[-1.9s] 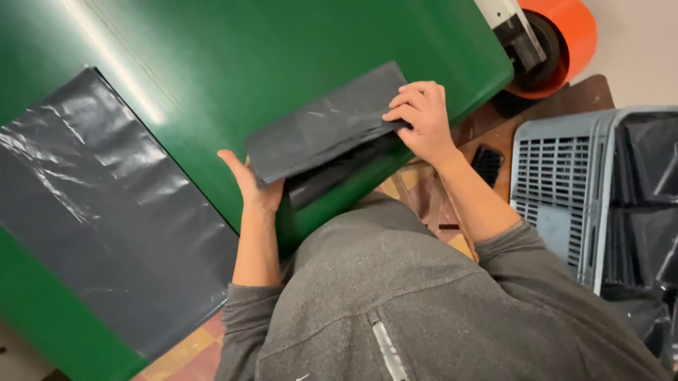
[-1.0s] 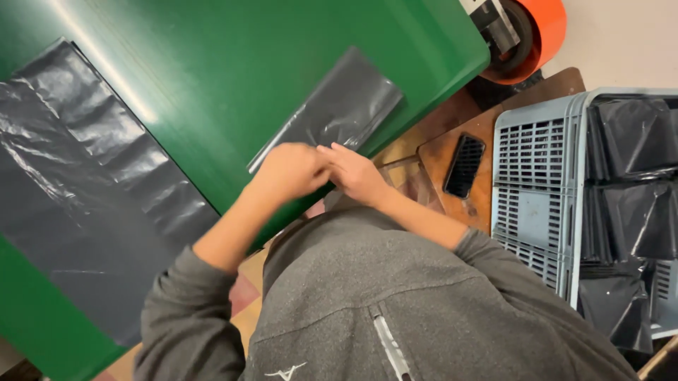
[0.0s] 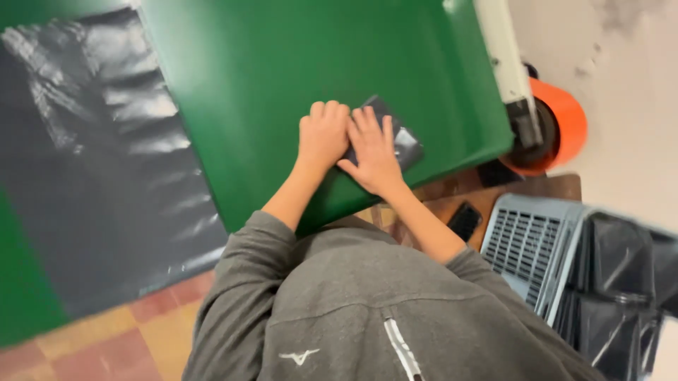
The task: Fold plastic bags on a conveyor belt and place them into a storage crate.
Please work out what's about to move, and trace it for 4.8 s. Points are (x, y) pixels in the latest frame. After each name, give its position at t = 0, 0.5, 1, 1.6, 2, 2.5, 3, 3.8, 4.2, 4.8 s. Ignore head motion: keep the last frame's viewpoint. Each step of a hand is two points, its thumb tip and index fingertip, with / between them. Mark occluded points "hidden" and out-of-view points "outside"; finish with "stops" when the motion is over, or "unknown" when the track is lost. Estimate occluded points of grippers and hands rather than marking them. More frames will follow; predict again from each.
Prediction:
dark gray plastic bag: (390, 138) (380, 140) (380, 140) (380, 140) (380, 140) (380, 140) (380, 140) (380, 140) (380, 140) (450, 101)
dark gray plastic bag: (106, 159) (106, 159) (148, 176) (176, 154) (183, 150) (173, 146) (160, 159) (241, 144) (247, 143) (410, 109)
left hand: (349, 121)/(343, 118) (222, 264)/(169, 242) (112, 283)/(123, 283) (62, 161)/(78, 157) (92, 145)/(82, 137) (161, 149)/(164, 132) (62, 170)/(85, 156) (195, 130)/(211, 164) (212, 130)/(198, 139) (388, 90)/(376, 85)
right hand: (337, 163)/(349, 118) (287, 216)/(269, 174) (253, 249)/(213, 232) (271, 120)/(261, 112) (224, 76)/(228, 47) (203, 84)/(196, 67) (243, 165)/(231, 162) (260, 195)/(261, 196) (276, 154)/(272, 155) (421, 130)/(445, 109)

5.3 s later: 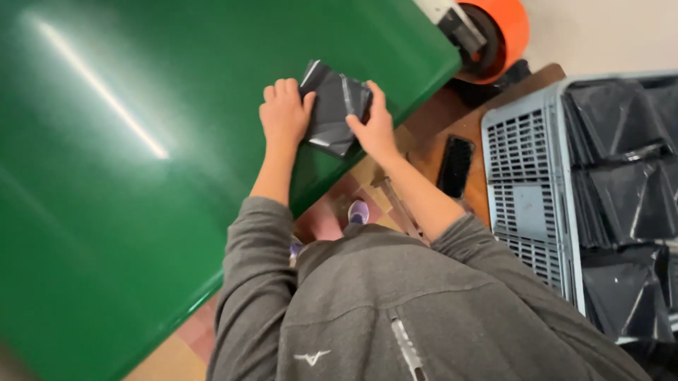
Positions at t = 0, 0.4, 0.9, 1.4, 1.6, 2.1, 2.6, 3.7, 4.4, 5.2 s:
dark gray plastic bag: (337, 114) (328, 140) (499, 80) (495, 98) (495, 98) (495, 98) hidden hidden hidden hidden
dark gray plastic bag: (334, 106) (325, 133) (487, 76) (500, 93) (477, 90) (486, 107) hidden hidden hidden hidden
dark gray plastic bag: hidden hidden hidden hidden hidden (210, 84) (210, 84) (259, 125) (249, 91) (254, 111)
left hand: (314, 94)/(294, 91) (316, 123)/(311, 107) (453, 123)/(467, 97) (477, 142)/(500, 121) (466, 143)/(485, 129) (442, 181)/(462, 163) (290, 201)/(287, 181) (303, 228)/(301, 202) (172, 81)/(170, 90) (171, 127)/(215, 105)
right hand: (350, 116)/(373, 80) (328, 129)/(340, 76) (524, 89)/(532, 80) (549, 109)/(583, 100) (482, 83)/(497, 61) (454, 98)/(489, 66) (473, 103)/(498, 71) (392, 150)/(399, 129) (261, 9)/(267, 13) (278, 54)/(270, 49)

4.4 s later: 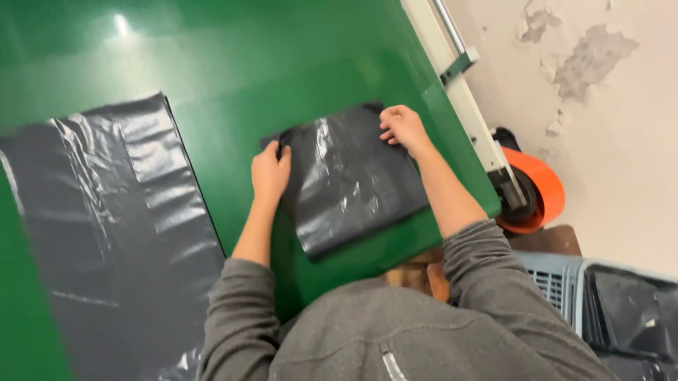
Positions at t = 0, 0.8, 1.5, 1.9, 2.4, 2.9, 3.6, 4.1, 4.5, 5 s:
dark gray plastic bag: (350, 178) (355, 203) (356, 205) (368, 217) (386, 211) (366, 199) stops
dark gray plastic bag: (111, 243) (111, 243) (111, 243) (111, 243) (111, 243) (111, 243) (124, 261) (172, 216) (180, 161) (173, 163)
left hand: (288, 146)/(280, 151) (270, 186)/(311, 177) (332, 264)/(329, 255) (365, 277)/(357, 267) (372, 204)/(354, 203) (309, 240)/(289, 235) outside/(108, 379) (78, 340)/(68, 331) (46, 131)/(27, 121) (105, 157)/(110, 148)
right hand: (383, 113)/(383, 116) (398, 164)/(395, 160) (412, 223)/(405, 216) (360, 274)/(350, 261) (408, 232)/(399, 227) (370, 264)/(373, 258) (186, 375)/outside (238, 253)/(235, 247) (162, 103)/(161, 92) (158, 114)/(154, 100)

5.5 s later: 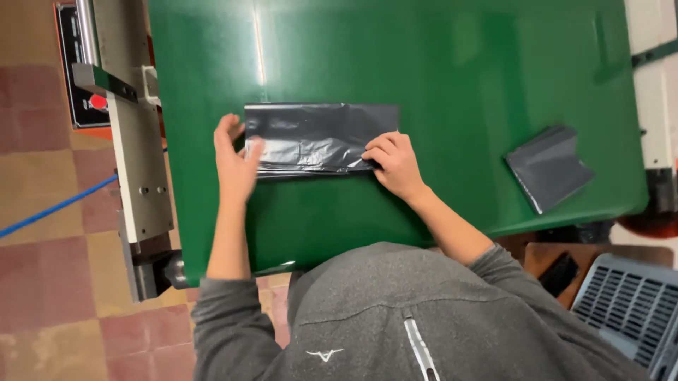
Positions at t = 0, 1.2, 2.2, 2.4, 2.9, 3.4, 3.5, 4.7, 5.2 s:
dark gray plastic bag: (549, 169) (549, 169) (520, 155) (565, 185) outside hidden hidden hidden hidden
dark gray plastic bag: (321, 140) (351, 125) (449, 121) (467, 140) outside hidden hidden hidden hidden
dark gray plastic bag: hidden hidden hidden hidden hidden (669, 160) (669, 160) (460, 196) (429, 126)
left hand: (259, 141)/(240, 117) (362, 115)/(345, 107) (537, 139)/(532, 127) (621, 191)/(628, 177) outside (544, 258)/(548, 240) (533, 259)/(539, 236) (347, 149)/(366, 157) (364, 77)/(357, 81)
right hand: (375, 165)/(368, 158) (392, 148)/(387, 150) (605, 180)/outside (635, 200)/outside outside outside outside (504, 171)/(495, 164) (478, 76)/(490, 56)

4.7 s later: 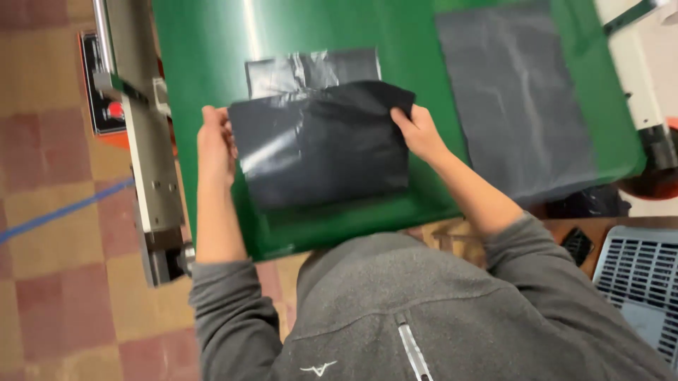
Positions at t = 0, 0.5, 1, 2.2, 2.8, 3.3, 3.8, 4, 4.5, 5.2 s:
dark gray plastic bag: (321, 138) (313, 77) (307, 76) (338, 98) (337, 93) (320, 103) stops
dark gray plastic bag: (516, 101) (516, 101) (516, 101) (516, 101) (516, 101) (516, 101) (478, 53) (480, 41) (472, 48) (483, 48)
left hand: (208, 108)/(235, 115) (242, 44)/(238, 50) (303, 73)/(293, 63) (319, 128)/(318, 128) (321, 70)/(298, 80) (431, 160)/(470, 139) (482, 125)/(494, 107) (460, 51)/(459, 40) outside (411, 11)/(444, 14)
right hand: (390, 115)/(384, 111) (361, 28)/(367, 5) (337, 28)/(338, 12) (325, 153)/(314, 144) (394, 134)/(377, 138) (502, 143)/(487, 133) (571, 134)/(625, 94) (592, 55)/(606, 20) outside (586, 16)/(589, 5)

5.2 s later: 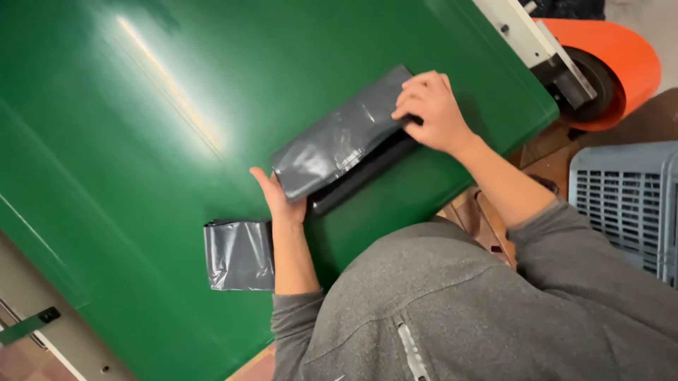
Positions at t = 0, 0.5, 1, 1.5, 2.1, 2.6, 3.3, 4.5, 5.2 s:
dark gray plastic bag: (239, 255) (239, 255) (239, 255) (239, 255) (264, 219) (257, 219) (258, 224) (565, 247) hidden
dark gray plastic bag: (347, 140) (360, 139) (390, 151) (392, 161) (238, 243) (229, 244) (234, 250) (603, 274) hidden
left hand: (250, 169)/(287, 145) (345, 200)/(333, 185) (342, 133)/(355, 156) (374, 144)/(355, 144) (220, 230)/(202, 239) (218, 225)/(192, 225) (230, 223)/(212, 214) (304, 249)/(296, 239) (314, 251)/(295, 226)
right hand: (407, 121)/(401, 117) (399, 159)/(386, 142) (410, 178)/(402, 174) (420, 166)/(412, 159) (270, 230)/(267, 213) (252, 227)/(255, 200) (244, 226)/(229, 188) (611, 278)/(639, 291) (385, 240)/(385, 223)

